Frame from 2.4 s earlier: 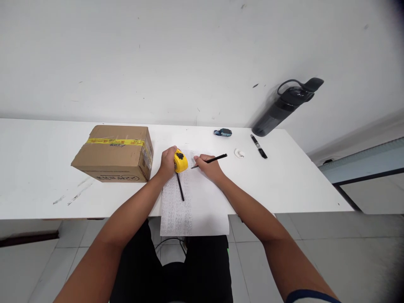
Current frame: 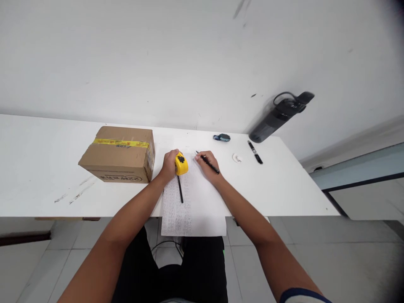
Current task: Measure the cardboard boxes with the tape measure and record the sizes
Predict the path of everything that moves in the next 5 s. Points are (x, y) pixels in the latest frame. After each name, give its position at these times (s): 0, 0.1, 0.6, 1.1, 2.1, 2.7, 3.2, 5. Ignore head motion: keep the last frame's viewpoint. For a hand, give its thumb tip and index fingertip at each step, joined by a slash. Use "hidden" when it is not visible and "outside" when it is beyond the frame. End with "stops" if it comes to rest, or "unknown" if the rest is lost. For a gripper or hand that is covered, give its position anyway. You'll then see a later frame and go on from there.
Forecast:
yellow tape measure: (181, 164) (181, 165) (149, 267) outside (159, 265) (182, 243) (165, 248) (69, 180)
small cardboard box with yellow tape: (119, 154) (119, 154) (119, 154) (119, 154) (119, 154) (125, 157) (121, 189) (135, 187)
slim black pen: (208, 162) (199, 162) (185, 172) stops
left hand: (178, 149)/(181, 157) (177, 148)/(179, 157) (121, 242)/(152, 234) unknown
right hand: (198, 156)/(197, 155) (198, 158)/(194, 152) (188, 186)/(179, 161) outside/(145, 263) (146, 290)/(151, 221) (172, 275)/(180, 224) (150, 282)/(163, 225) (53, 199)/(71, 152)

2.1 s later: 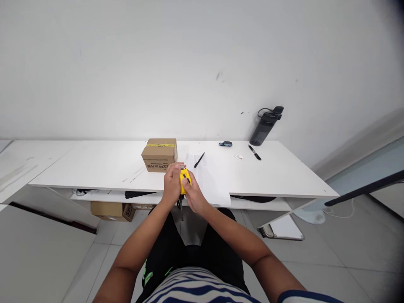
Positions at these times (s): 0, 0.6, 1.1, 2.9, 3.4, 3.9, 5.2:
yellow tape measure: (185, 180) (196, 182) (187, 174) (145, 156) (157, 150) (178, 174) (134, 155)
small cardboard box with yellow tape: (160, 155) (162, 155) (161, 171) (168, 171) (166, 174) (169, 170) hidden
left hand: (178, 165)/(185, 167) (151, 147)/(151, 151) (145, 161)/(147, 165) (151, 167)/(140, 165) (153, 154)/(155, 150) (156, 155)/(159, 153) unknown
right hand: (181, 179)/(181, 169) (191, 188)/(195, 178) (182, 178)/(186, 169) (141, 161)/(145, 145) (154, 151)/(156, 143) (174, 177)/(177, 166) (126, 154)/(134, 151)

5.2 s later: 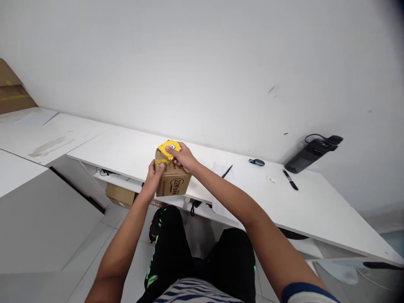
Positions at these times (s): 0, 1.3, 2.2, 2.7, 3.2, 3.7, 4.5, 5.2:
yellow tape measure: (170, 149) (210, 157) (211, 157) (211, 157) (210, 157) (210, 157) (197, 153) (255, 159)
small cardboard box with yellow tape: hidden (182, 169) (181, 169) (182, 169) (182, 169) (181, 169) (183, 171) (187, 153)
right hand: (165, 146)/(170, 145) (209, 162)/(207, 150) (211, 162)/(208, 151) (210, 162)/(208, 150) (211, 162)/(209, 152) (211, 163)/(209, 153) (196, 161)/(195, 150) (252, 158)/(256, 154)

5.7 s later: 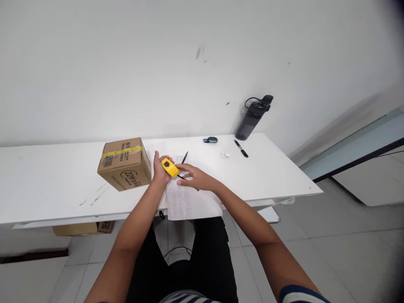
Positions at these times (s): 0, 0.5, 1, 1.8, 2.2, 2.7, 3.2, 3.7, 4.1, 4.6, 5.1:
yellow tape measure: (170, 167) (168, 164) (168, 164) (169, 164) (169, 164) (169, 164) (169, 164) (169, 163) (169, 164) (174, 167) (165, 227)
slim black pen: (184, 158) (205, 144) (203, 163) (202, 164) (203, 162) (203, 162) (203, 160) (202, 160) (203, 160) (190, 157) (179, 178)
left hand: (156, 151)/(167, 159) (161, 149)/(166, 157) (163, 148)/(167, 156) (164, 148)/(167, 156) (164, 148)/(167, 156) (164, 149)/(167, 156) (164, 149)/(167, 156) (165, 149)/(167, 156) (164, 148)/(167, 156) (174, 146)/(175, 159) (142, 196)/(166, 204)
right hand: (177, 179)/(174, 165) (197, 145)/(196, 147) (188, 160)/(190, 168) (187, 161)/(190, 169) (189, 160)/(193, 168) (190, 160)/(193, 168) (191, 159)/(194, 167) (189, 159)/(193, 168) (199, 154)/(198, 151) (197, 152)/(197, 143) (159, 245)/(151, 210)

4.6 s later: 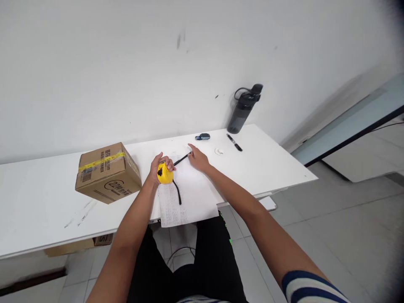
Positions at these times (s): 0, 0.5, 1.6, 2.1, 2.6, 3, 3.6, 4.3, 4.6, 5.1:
yellow tape measure: (165, 173) (159, 250) (89, 169) (122, 169) (142, 163) (87, 176) (108, 168) (140, 199) (92, 180) (84, 190)
small cardboard box with yellow tape: (109, 173) (109, 173) (131, 187) (132, 185) (132, 183) (132, 185) (141, 192) (140, 189) (142, 193) (128, 198)
left hand: (163, 150)/(165, 165) (127, 218)/(157, 223) (94, 187)/(110, 184) (90, 186)/(95, 169) (87, 188)/(99, 172) (89, 187)/(83, 173) (107, 184)/(99, 169) (106, 186)/(97, 178) (101, 187)/(95, 178) (90, 218)/(78, 215)
right hand: (189, 153)/(188, 143) (154, 270)/(140, 234) (80, 183)/(94, 164) (119, 181)/(123, 162) (140, 175)/(141, 156) (84, 188)/(91, 169) (101, 175)/(110, 158) (128, 214)/(141, 188) (91, 192)/(94, 178) (68, 196)/(88, 181)

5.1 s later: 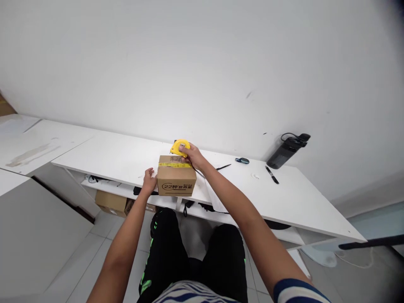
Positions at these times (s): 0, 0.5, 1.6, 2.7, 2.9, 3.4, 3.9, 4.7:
yellow tape measure: (181, 148) (166, 158) (181, 160) (219, 168) (217, 163) (210, 163) stops
small cardboard box with yellow tape: (176, 175) (183, 179) (181, 178) (178, 155) stops
slim black pen: (223, 167) (223, 167) (223, 167) (223, 167) (227, 161) (231, 162) (234, 169) (233, 170)
white sheet of paper with notes: (221, 189) (221, 189) (221, 189) (221, 189) (221, 189) (219, 185) (221, 180) (221, 180)
left hand: (160, 172)/(152, 168) (171, 171)/(159, 162) (169, 170)/(164, 161) (208, 156)/(216, 163) (215, 150)/(219, 157) (209, 151)/(212, 156) stops
right hand: (179, 146)/(180, 146) (165, 164)/(164, 156) (180, 166)/(181, 155) (217, 173)/(217, 167) (237, 159)/(232, 156) (234, 162)/(232, 162) (228, 160)/(224, 168) (224, 164)/(225, 171)

